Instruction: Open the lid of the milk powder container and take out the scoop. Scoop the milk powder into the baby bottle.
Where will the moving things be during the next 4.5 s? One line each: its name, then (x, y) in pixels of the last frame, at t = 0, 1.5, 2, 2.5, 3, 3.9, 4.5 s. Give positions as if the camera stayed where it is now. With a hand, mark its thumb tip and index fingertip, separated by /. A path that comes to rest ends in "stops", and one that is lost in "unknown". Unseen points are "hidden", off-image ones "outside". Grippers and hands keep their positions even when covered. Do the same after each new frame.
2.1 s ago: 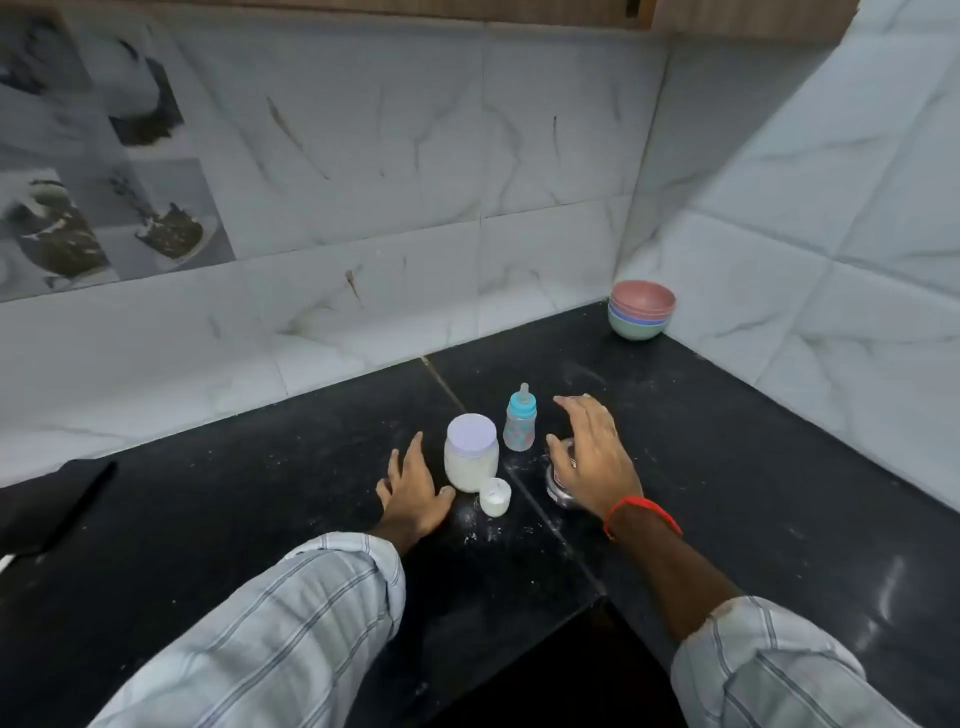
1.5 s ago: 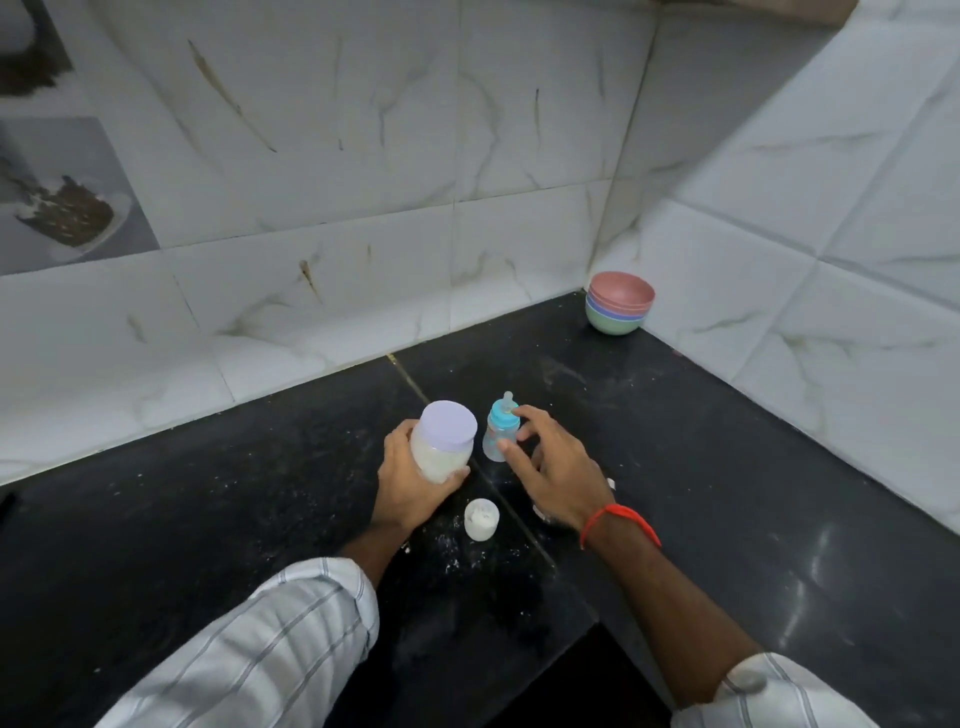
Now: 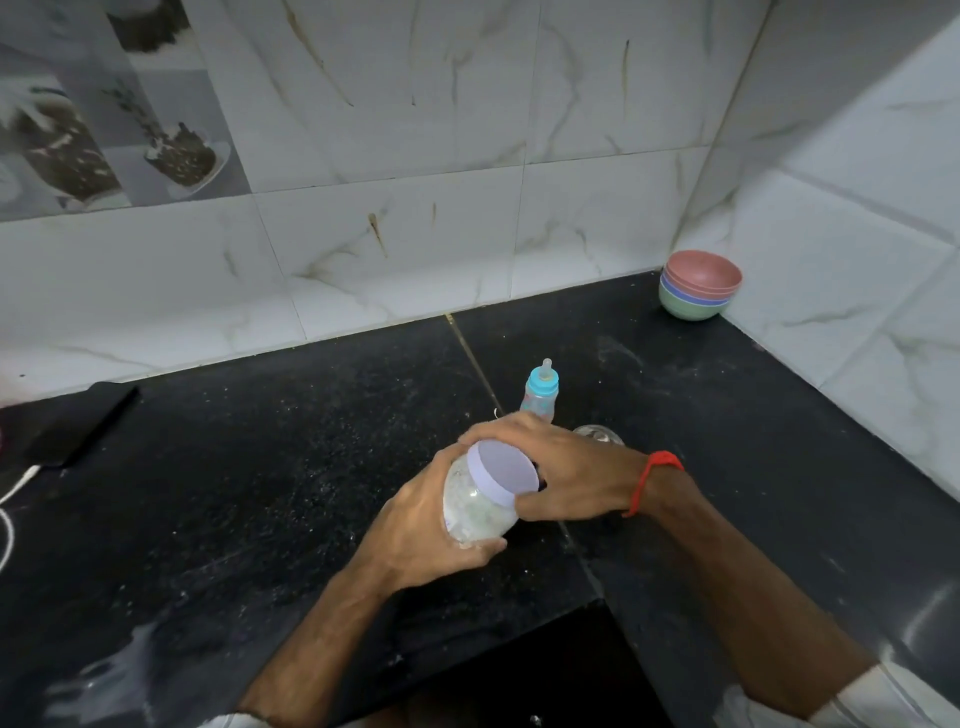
clear milk powder jar: (477, 503) (408, 471) (452, 474) (449, 476) (440, 479) (420, 479) (435, 477)
round lavender lid: (502, 470) (483, 548) stops
pale green scoop: hidden (420, 454) (470, 464) (470, 467) (473, 456) (513, 465) (519, 446)
left hand: (504, 552)/(480, 443) (446, 509)/(397, 432) (478, 519)/(449, 432) (476, 523)/(449, 442) (471, 517)/(425, 434) (446, 512)/(401, 436) (462, 512)/(422, 438)
right hand: (503, 502)/(465, 438) (513, 490)/(523, 471) (479, 461)/(473, 445) (478, 472)/(475, 469) (508, 463)/(505, 460) (535, 481)/(534, 478) (544, 460)/(544, 457)

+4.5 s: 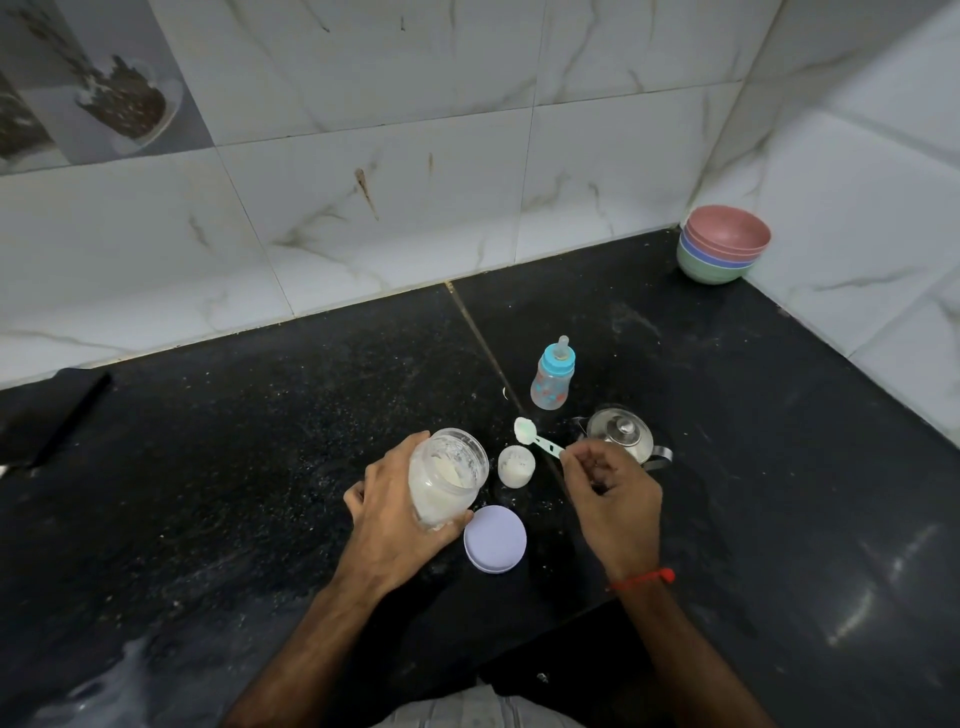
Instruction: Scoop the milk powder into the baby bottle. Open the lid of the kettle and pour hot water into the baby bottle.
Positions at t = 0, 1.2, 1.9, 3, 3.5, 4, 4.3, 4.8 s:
clear milk powder jar: (446, 477) (448, 486) (449, 488) (444, 435) stops
pale green scoop: (537, 438) (542, 429) (507, 446) (445, 417) stops
small translucent white cup: (516, 467) (516, 467) (516, 467) (516, 467) (526, 464) (609, 478) (571, 443) (657, 467)
small steel-lidded kettle: (621, 437) (621, 437) (621, 437) (620, 453) (648, 470) stops
left hand: (477, 516)/(428, 433) (484, 522)/(425, 439) (483, 527)/(429, 443) (529, 512)/(522, 468) (540, 483)/(529, 431) (613, 504)/(612, 422) (603, 469)/(576, 413) (617, 495)/(611, 401)
right hand: (567, 455)/(567, 453) (578, 448)/(579, 448) (547, 465)/(546, 460) (643, 448)/(651, 471) (678, 475)/(691, 483) (592, 498)/(612, 442) (637, 475)/(647, 439) (638, 471)/(645, 439)

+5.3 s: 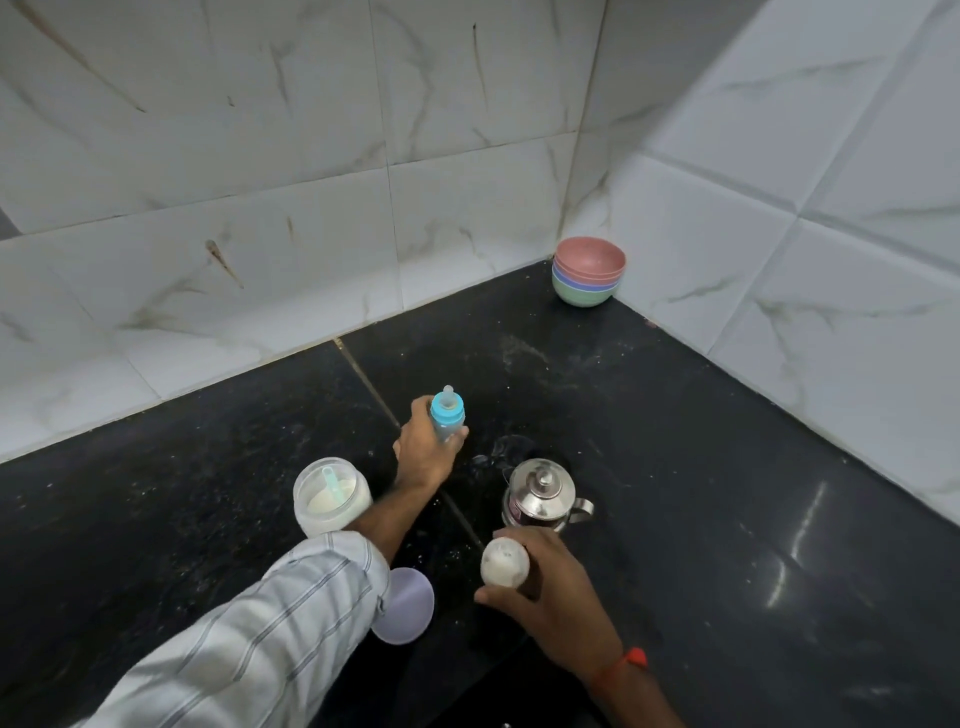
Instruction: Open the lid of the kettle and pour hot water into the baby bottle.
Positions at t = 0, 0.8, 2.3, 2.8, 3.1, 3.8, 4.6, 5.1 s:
small translucent white cup: (504, 563) (456, 575) (456, 575) (461, 565) (461, 572) (467, 571) (423, 598) (425, 594)
clear printed baby bottle: (447, 429) (385, 622) (301, 688) (364, 655) (353, 657) (355, 661) (423, 625) (444, 608)
blue bottle cap with teat: (447, 405) (404, 575) (411, 518) stops
left hand: (465, 431)/(434, 400) (424, 626)/(380, 575) (353, 689)/(307, 637) (408, 671)/(374, 611) (398, 673)/(361, 617) (398, 676)/(365, 621) (470, 637)/(433, 572) (488, 619)/(447, 556)
right hand: (477, 597)/(493, 539) (400, 628)/(424, 535) (415, 503)/(432, 464) (456, 584)/(473, 536) (466, 597)/(462, 543) (451, 590)/(476, 533) (443, 595)/(423, 537) (477, 580)/(432, 536)

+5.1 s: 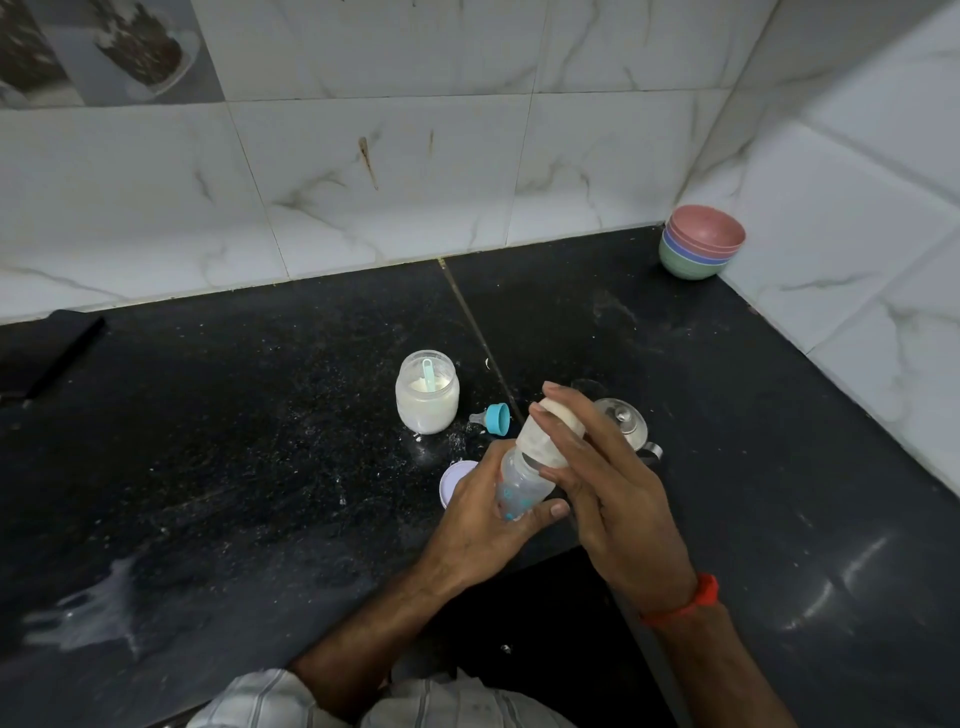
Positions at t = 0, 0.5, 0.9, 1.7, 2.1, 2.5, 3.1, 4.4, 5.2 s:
small translucent white cup: (547, 432) (547, 432) (547, 432) (545, 431) (564, 437) (507, 449) stops
clear printed baby bottle: (522, 485) (526, 480) (526, 480) (522, 480) (476, 481) (427, 483) (458, 448) (555, 498) (550, 505)
small steel-lidded kettle: (622, 426) (622, 426) (622, 426) (622, 426) (622, 426) (622, 426) (622, 426) (636, 452) (619, 453)
left hand: (563, 498)/(532, 446) (564, 494)/(535, 442) (569, 492)/(536, 439) (564, 494)/(532, 442) (514, 498)/(488, 452) (469, 500)/(440, 455) (500, 460)/(463, 416) (587, 516)/(563, 469) (585, 525)/(560, 475)
right hand: (567, 459)/(543, 407) (579, 462)/(547, 408) (575, 462)/(548, 414) (556, 461)/(548, 412) (573, 439)/(566, 416) (488, 461)/(511, 436) (641, 427)/(658, 421) (644, 431)/(662, 434) (614, 432)/(633, 433)

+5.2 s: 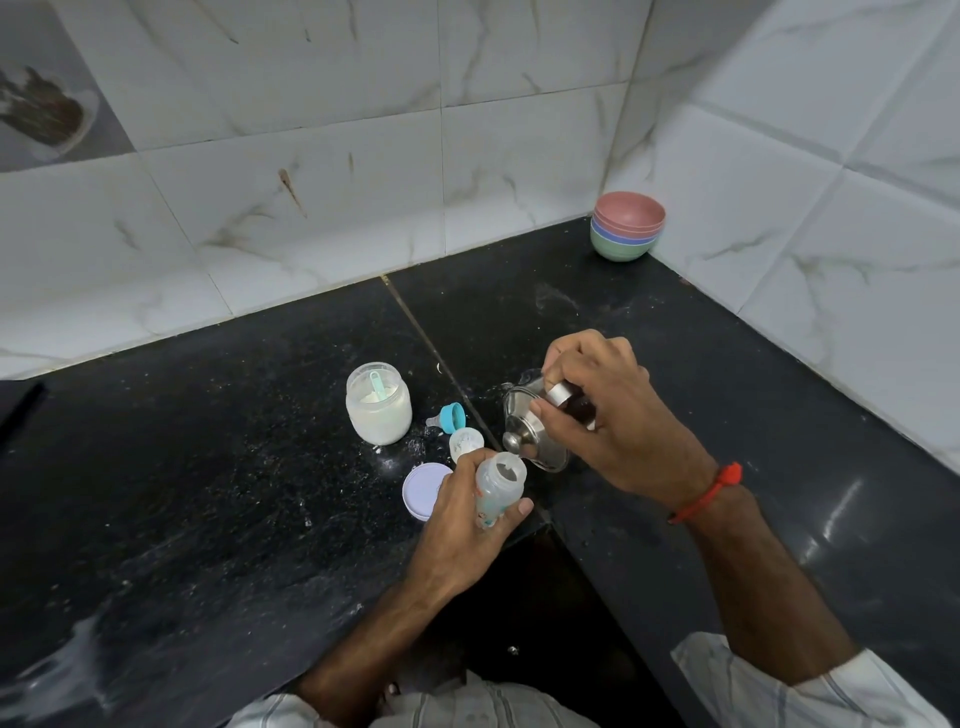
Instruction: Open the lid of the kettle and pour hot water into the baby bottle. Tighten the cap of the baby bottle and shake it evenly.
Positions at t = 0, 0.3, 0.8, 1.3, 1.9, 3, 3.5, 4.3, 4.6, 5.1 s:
clear printed baby bottle: (498, 488) (494, 493) (493, 502) (494, 506) (496, 502) (498, 492) (497, 475) (441, 448) (421, 450) (406, 457)
small steel-lidded kettle: (540, 423) (539, 419) (550, 411) (555, 410) (554, 401) (537, 389) (537, 394) (546, 406) stops
left hand: (532, 500)/(504, 458) (526, 506)/(498, 464) (524, 513)/(500, 476) (526, 518)/(500, 477) (526, 515)/(502, 477) (528, 508)/(503, 467) (527, 488)/(500, 452) (472, 459)/(444, 423) (454, 457)/(425, 423) (439, 466)/(410, 431)
right hand: (532, 404)/(546, 402) (531, 399)/(544, 396) (545, 392)/(556, 391) (551, 399)/(558, 396) (546, 393)/(557, 383) (530, 391)/(537, 389) (532, 386)/(543, 382) (578, 398)/(585, 408) (578, 408)/(583, 417) (457, 390)/(450, 377)

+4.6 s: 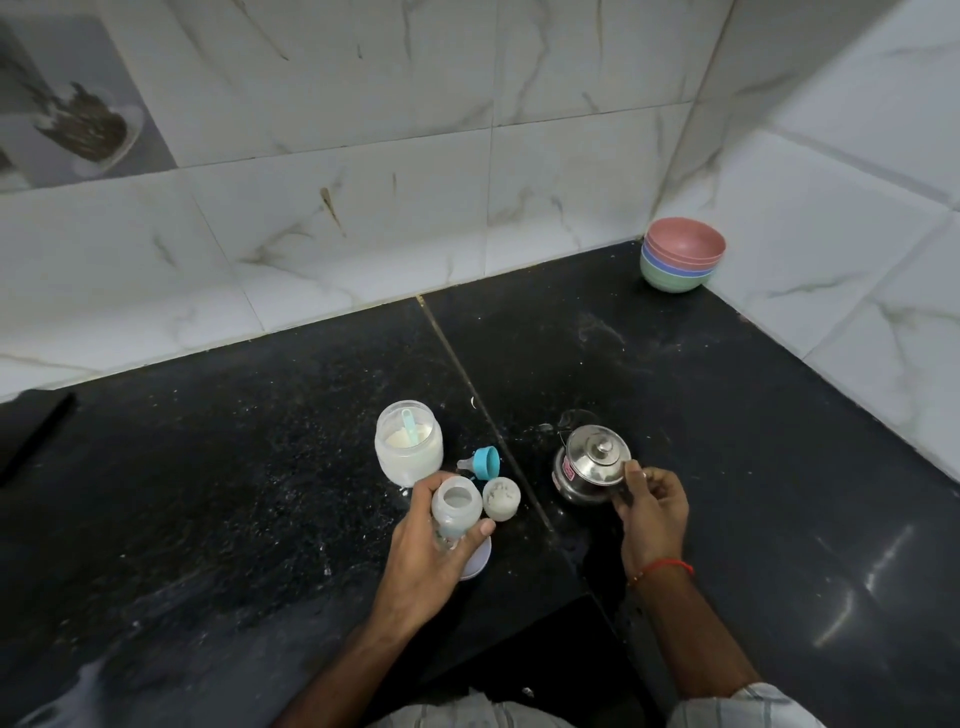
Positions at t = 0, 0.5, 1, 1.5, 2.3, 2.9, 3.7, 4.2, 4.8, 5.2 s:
clear printed baby bottle: (454, 510) (438, 519) (415, 532) (473, 562) (520, 575) (514, 580) (503, 582) (492, 587) (522, 575) (540, 543)
blue bottle cap with teat: (482, 464) (481, 463) (496, 425) (495, 520) (552, 525) (540, 530) (531, 541) (517, 540) (563, 528) (586, 507)
left hand: (490, 521)/(460, 479) (474, 532)/(443, 489) (453, 544)/(419, 498) (512, 578)/(488, 512) (569, 602)/(541, 528) (568, 602)/(537, 529) (555, 604)/(520, 527) (543, 600)/(514, 529) (552, 598)/(541, 528) (574, 564)/(557, 489)
right hand: (627, 465)/(634, 478) (495, 439)/(488, 423) (475, 441)/(493, 417) (482, 542)/(488, 503) (551, 548)/(554, 509) (543, 563)/(549, 510) (556, 562)/(564, 518) (565, 577)/(571, 544) (507, 514)/(529, 461) (531, 483)/(521, 460)

